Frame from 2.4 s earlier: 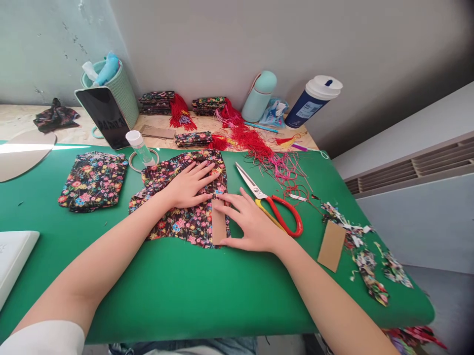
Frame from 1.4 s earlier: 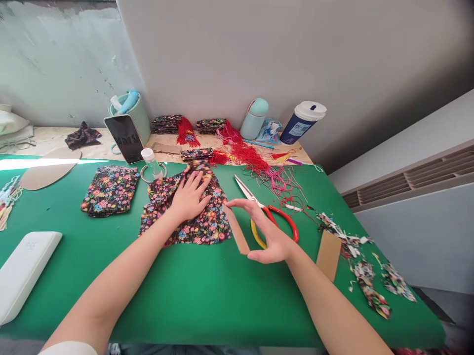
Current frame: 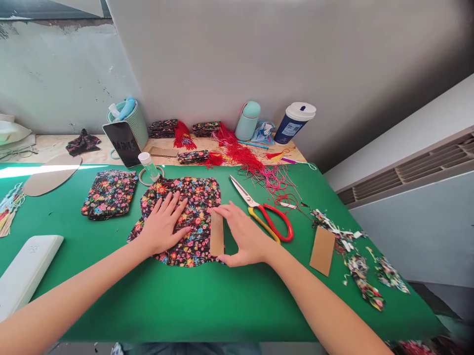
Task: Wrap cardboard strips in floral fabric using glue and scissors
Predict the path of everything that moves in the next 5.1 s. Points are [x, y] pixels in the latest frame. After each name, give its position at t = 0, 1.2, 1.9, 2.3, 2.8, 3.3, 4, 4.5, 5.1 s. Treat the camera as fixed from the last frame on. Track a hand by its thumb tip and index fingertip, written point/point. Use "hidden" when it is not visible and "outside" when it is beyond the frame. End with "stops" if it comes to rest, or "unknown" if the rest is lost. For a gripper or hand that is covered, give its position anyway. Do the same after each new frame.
brown cardboard strip: [217, 234] [236, 208] [230, 214] [231, 209] [234, 203] [236, 204] [223, 216] [219, 221] [220, 223]
black floral fabric sheet: [182, 221] [185, 213] [183, 210] stops
left hand: [190, 229]/[188, 200] [218, 219]/[213, 188] [215, 235]/[220, 203] [212, 229]/[219, 201] [209, 224]/[218, 200] [208, 225]/[217, 200] [207, 222]/[216, 197] stops
right hand: [219, 256]/[213, 210] [234, 227]/[243, 185] [231, 232]/[232, 192] [231, 226]/[240, 184] [233, 220]/[246, 179] [233, 221]/[244, 181] [226, 235]/[225, 193] [225, 241]/[219, 196] [227, 242]/[219, 198]

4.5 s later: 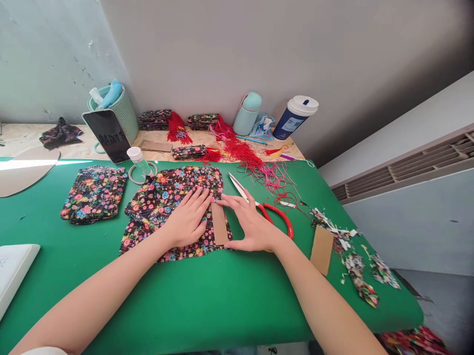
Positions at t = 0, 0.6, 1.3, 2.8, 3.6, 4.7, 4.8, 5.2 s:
brown cardboard strip: [219, 224] [220, 226] [227, 215] [247, 211] [241, 207] [219, 221] stops
left hand: [205, 221]/[214, 197] [205, 222]/[214, 198] [207, 242]/[215, 205] [207, 205]/[206, 178] [212, 206]/[220, 190] [208, 201]/[215, 187] stops
right hand: [225, 244]/[219, 197] [227, 245]/[219, 199] [233, 238]/[222, 197] [247, 231]/[259, 178] [242, 225]/[254, 177] [222, 240]/[219, 192] [222, 241]/[219, 192] [221, 235]/[218, 194]

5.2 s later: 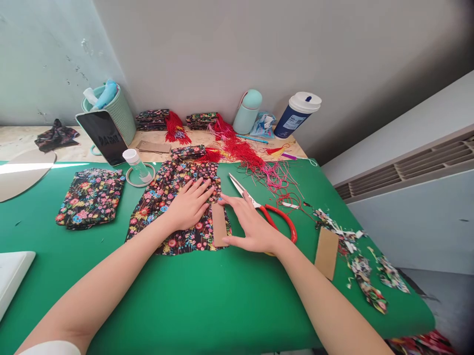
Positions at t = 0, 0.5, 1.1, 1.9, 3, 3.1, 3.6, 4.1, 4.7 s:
scissors with red and yellow handles: [258, 205] [258, 205] [258, 205] [258, 205] [258, 205] [258, 205] [256, 208] [262, 205] [296, 192]
right hand: [222, 239]/[218, 196] [223, 247]/[217, 199] [221, 243]/[218, 195] [220, 243]/[218, 194] [219, 244]/[217, 195] [220, 244]/[215, 199] [268, 229]/[271, 224] [268, 222]/[272, 223] [297, 200]/[312, 219]

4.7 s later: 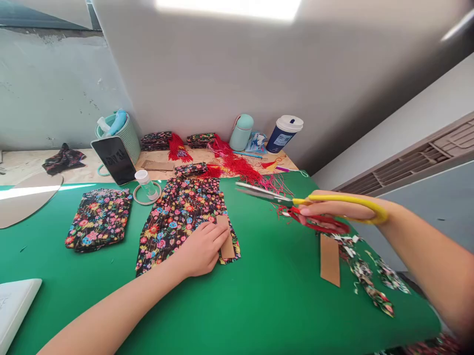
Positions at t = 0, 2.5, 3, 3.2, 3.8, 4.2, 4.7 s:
scissors with red and yellow handles: [295, 202] [270, 218] [267, 218] [268, 216] [264, 215] [261, 215] [260, 215]
right hand: [297, 210]/[313, 226] [281, 227]/[274, 221] [278, 225]/[271, 218] [278, 222]/[273, 217] [272, 233]/[268, 214] [263, 230]/[265, 215] [262, 226]/[269, 218]

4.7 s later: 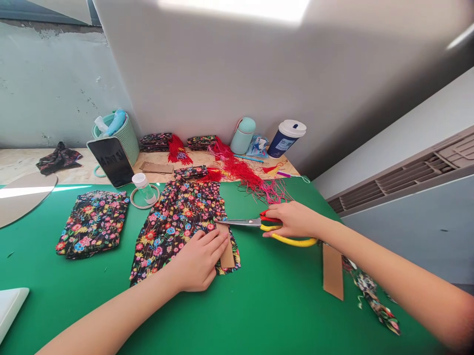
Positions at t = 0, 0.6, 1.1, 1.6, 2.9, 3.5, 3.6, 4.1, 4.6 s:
scissors with red and yellow handles: [261, 223] [262, 219] [260, 216] [257, 214] [257, 212] [262, 214] [262, 213] [271, 216] [294, 256]
right hand: [263, 234]/[271, 226] [264, 228]/[283, 224] [266, 225]/[279, 219] [264, 222]/[274, 221] [265, 223]/[270, 214] [270, 224]/[267, 213] [268, 222]/[264, 212] [279, 221]/[277, 214] [290, 258]/[315, 272]

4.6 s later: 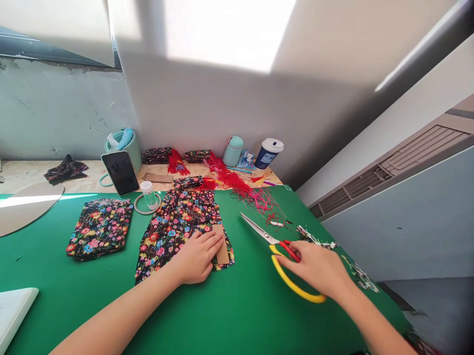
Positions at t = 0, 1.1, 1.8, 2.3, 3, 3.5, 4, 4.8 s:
brown cardboard strip: [221, 246] [221, 246] [242, 225] [241, 234] [241, 234] [244, 223] [224, 241] [222, 242]
left hand: [213, 261]/[225, 240] [207, 256]/[214, 227] [208, 256]/[212, 228] [209, 255]/[212, 228] [210, 255]/[211, 228] [209, 253]/[214, 229] stops
right hand: [275, 252]/[296, 262] [226, 268]/[214, 229] [243, 238]/[239, 213] [222, 214]/[223, 211] [200, 211]/[197, 208] [241, 240]/[238, 211] [227, 267]/[216, 225] [226, 266]/[217, 234]

